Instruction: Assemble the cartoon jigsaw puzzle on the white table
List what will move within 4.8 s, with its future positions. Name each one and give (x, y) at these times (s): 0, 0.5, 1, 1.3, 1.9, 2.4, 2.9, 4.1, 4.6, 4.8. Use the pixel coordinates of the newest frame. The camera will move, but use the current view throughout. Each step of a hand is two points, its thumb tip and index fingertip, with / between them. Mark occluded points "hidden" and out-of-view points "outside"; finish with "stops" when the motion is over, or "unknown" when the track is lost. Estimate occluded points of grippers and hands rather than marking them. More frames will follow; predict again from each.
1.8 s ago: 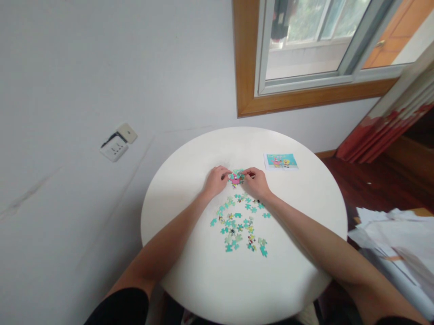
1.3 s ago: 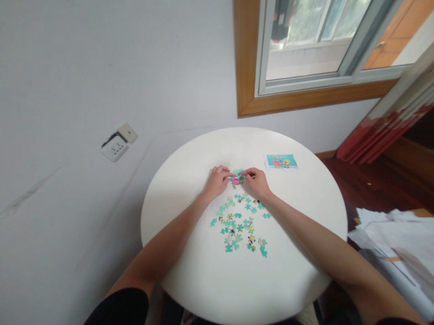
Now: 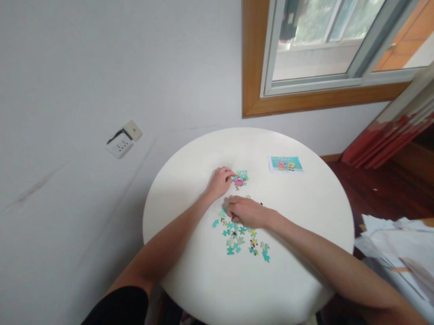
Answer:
yellow and pink puzzle piece: (232, 217) (236, 185) (242, 184) stops
left hand: (229, 177)/(238, 177) (230, 177)/(237, 177) (238, 182)/(239, 179) (239, 184)/(239, 181) (237, 184)/(238, 181) (238, 184)/(238, 181) (240, 183)/(240, 176) (241, 185)/(240, 178) (240, 183)/(240, 177) (238, 181)/(239, 177)
right hand: (234, 220)/(233, 219) (239, 190)/(238, 193) (246, 182)/(245, 184) (244, 183)/(243, 185) (241, 185)/(241, 188) (241, 186)/(242, 188) (250, 179)/(250, 183) (251, 178)/(250, 183) (250, 181)/(249, 185) (251, 182)/(249, 185)

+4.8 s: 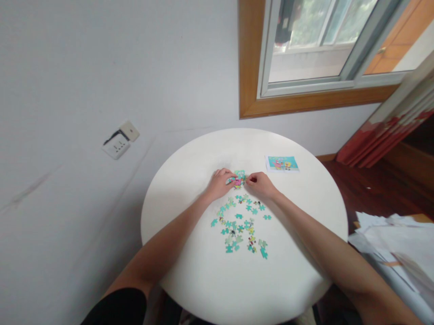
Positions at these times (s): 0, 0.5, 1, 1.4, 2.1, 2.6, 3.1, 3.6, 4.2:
teal puzzle piece: (251, 221) (251, 221) (249, 220) (248, 219) (244, 183) (243, 183) (243, 178) (243, 178) hidden
left hand: (236, 181)/(237, 177) (235, 181)/(237, 178) (234, 181)/(238, 178) (234, 181)/(237, 178) (239, 184)/(237, 178) (239, 183)/(237, 178) (239, 183)/(238, 177) (239, 187)/(244, 187) (239, 187)/(242, 185)
right hand: (248, 182)/(247, 185) (257, 200)/(252, 203) (254, 217)/(250, 223) (252, 217)/(249, 222) (245, 184)/(244, 186) (244, 185)/(243, 186) (251, 179)/(249, 182) (250, 180)/(248, 183) (244, 203)/(243, 201)

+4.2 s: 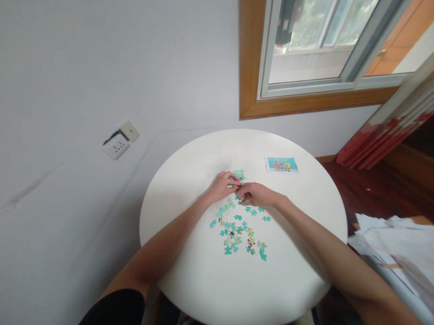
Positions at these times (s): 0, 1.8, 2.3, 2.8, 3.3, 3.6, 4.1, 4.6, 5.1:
right hand: (244, 204)/(242, 202) (243, 198)/(241, 202) (244, 205)/(244, 210) (241, 210)/(239, 213) (244, 207)/(245, 214) (244, 206)/(242, 212) (245, 202)/(243, 207) (233, 231)/(237, 232) (231, 230)/(225, 228)

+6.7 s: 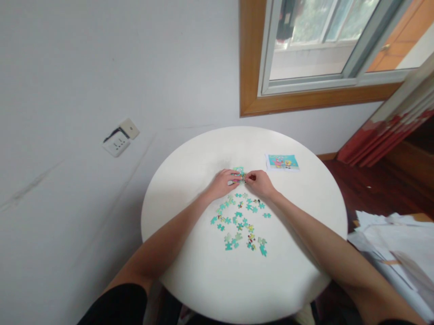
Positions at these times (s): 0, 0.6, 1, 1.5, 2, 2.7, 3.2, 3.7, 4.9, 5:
right hand: (246, 179)/(245, 182) (247, 178)/(247, 181) (250, 183)/(247, 184) (251, 177)/(249, 179) (251, 177)/(248, 179) (250, 178)/(248, 180) (253, 178)/(250, 180) (253, 182)/(248, 184) (243, 205)/(243, 207) (243, 204)/(242, 208)

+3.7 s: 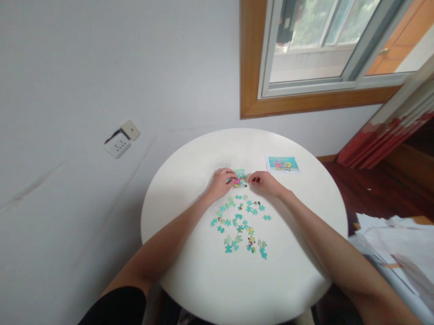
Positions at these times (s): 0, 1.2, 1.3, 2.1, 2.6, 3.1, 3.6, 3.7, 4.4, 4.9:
teal puzzle piece with dark spot: (240, 207) (240, 207) (240, 207) (246, 178) stops
left hand: (235, 179)/(239, 179) (235, 179)/(239, 180) (235, 179)/(239, 180) (240, 187)/(243, 185) stops
right hand: (253, 183)/(248, 185) (243, 206)/(243, 209) (243, 206)/(242, 210) (248, 178)/(248, 180) (246, 180)/(242, 181) (246, 181)/(243, 181) (253, 178)/(247, 177) (254, 179)/(246, 180) (255, 178)/(248, 179) (223, 217)/(224, 218)

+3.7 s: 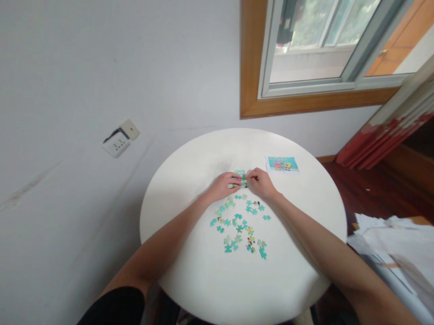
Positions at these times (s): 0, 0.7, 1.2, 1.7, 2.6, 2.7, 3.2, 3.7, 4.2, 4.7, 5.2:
yellow, teal and black puzzle piece: (220, 220) (220, 220) (220, 220) (220, 220) (249, 179) stops
right hand: (253, 179)/(246, 180) (254, 178)/(247, 179) (223, 217)/(224, 218) (225, 218)/(220, 216) (251, 177)/(250, 178) (250, 178)/(248, 180) (250, 179)/(247, 180) (251, 178)/(249, 179) (252, 174)/(250, 178) (252, 177)/(249, 179) (243, 213)/(243, 216)

